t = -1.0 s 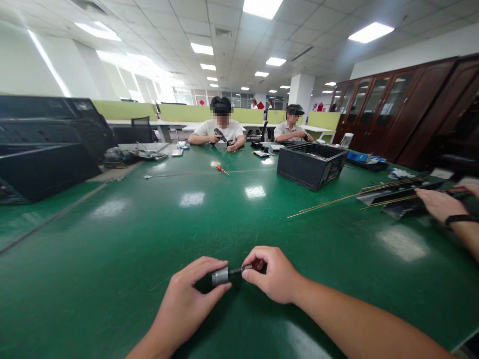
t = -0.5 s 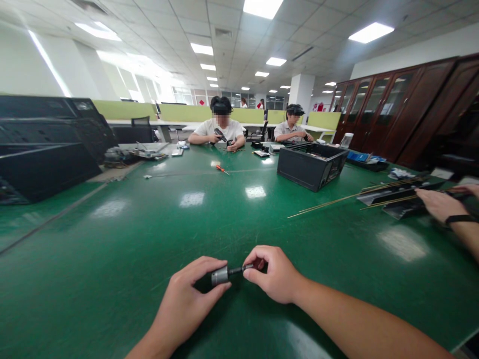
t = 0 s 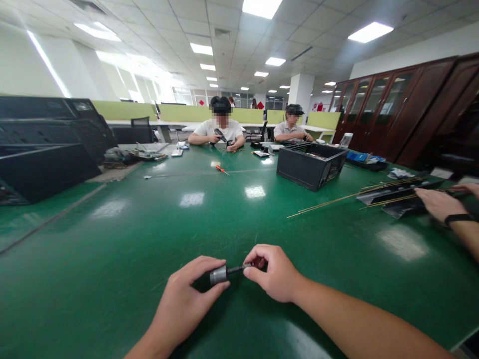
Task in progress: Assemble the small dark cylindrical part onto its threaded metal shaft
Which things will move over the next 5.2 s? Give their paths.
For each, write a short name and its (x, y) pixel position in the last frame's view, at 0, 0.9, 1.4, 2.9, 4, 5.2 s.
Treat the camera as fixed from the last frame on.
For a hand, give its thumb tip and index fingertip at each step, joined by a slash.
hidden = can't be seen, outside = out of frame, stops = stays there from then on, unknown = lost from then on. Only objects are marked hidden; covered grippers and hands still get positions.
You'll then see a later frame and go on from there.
black and silver cylinder with threaded shaft: (218, 275) (217, 274) (216, 273) (216, 272) (212, 269) (206, 264)
small dark reddish cylindrical part: (257, 262) (258, 261) (258, 260) (258, 260) (259, 259) (266, 258)
left hand: (224, 280)/(227, 266) (223, 280)/(225, 266) (222, 278)/(224, 265) (222, 278)/(223, 265) (222, 275)/(220, 261) (218, 265)/(212, 255)
right hand: (246, 272)/(245, 271) (247, 270)/(246, 269) (248, 269)/(247, 268) (249, 267)/(248, 268) (249, 267)/(248, 267) (259, 237)/(268, 263)

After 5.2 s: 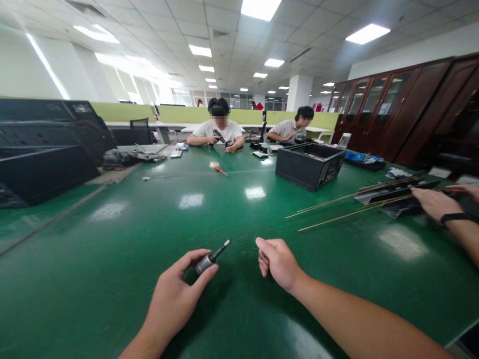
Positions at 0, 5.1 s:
black and silver cylinder with threaded shaft: (204, 264) (62, 334)
left hand: (216, 265)/(211, 255) (103, 322)/(107, 280)
right hand: (257, 238)/(266, 263) (253, 237)/(261, 244)

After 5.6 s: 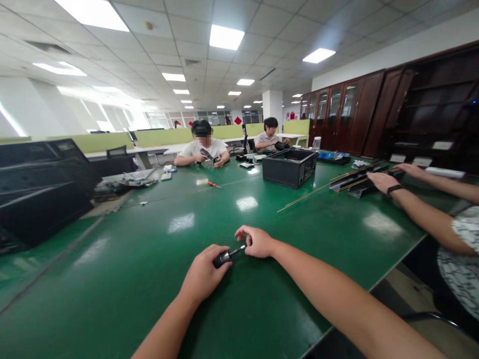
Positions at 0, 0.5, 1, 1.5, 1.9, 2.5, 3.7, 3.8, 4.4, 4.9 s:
small dark reddish cylindrical part: hidden (243, 249) (245, 249) (245, 249) (246, 249) (246, 249) (249, 245) stops
right hand: (248, 251)/(237, 239) (242, 258)/(234, 249) (236, 259)/(234, 256) (238, 258)/(236, 254) (239, 258)/(237, 254) (239, 258)/(238, 254) (241, 255)/(240, 251) (241, 254)/(241, 251) stops

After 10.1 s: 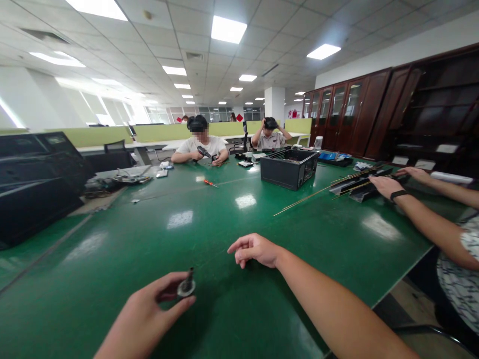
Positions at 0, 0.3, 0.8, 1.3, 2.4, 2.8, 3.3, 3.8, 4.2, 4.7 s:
black and silver cylinder with threaded shaft: (186, 287) (217, 271) stops
small dark reddish cylindrical part: hidden (243, 254) (235, 264) (236, 265) stops
left hand: (193, 299)/(189, 281) (225, 273)/(227, 260) (223, 277)/(225, 268) stops
right hand: (234, 260)/(228, 254) (239, 272)/(225, 247) (228, 279)/(225, 271) stops

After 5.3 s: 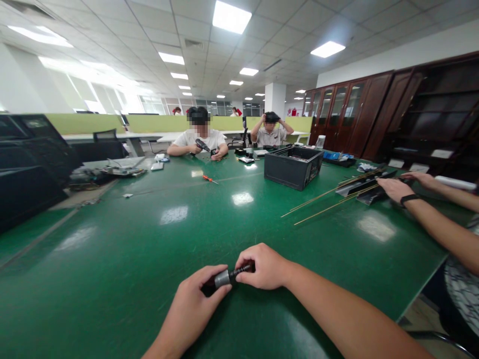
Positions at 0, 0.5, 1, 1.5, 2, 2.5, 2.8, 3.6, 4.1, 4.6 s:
small dark reddish cylindrical part: (246, 266) (246, 266) (246, 266) (247, 265) (248, 261) (251, 258) (252, 258) stops
right hand: (238, 280)/(236, 274) (238, 280)/(236, 275) (238, 280)/(236, 274) (238, 277)/(237, 272) (240, 274)/(239, 268) (243, 270)/(242, 266) (244, 269)/(243, 265) (245, 270)/(243, 266) (246, 270)/(244, 266) (249, 272)/(247, 267)

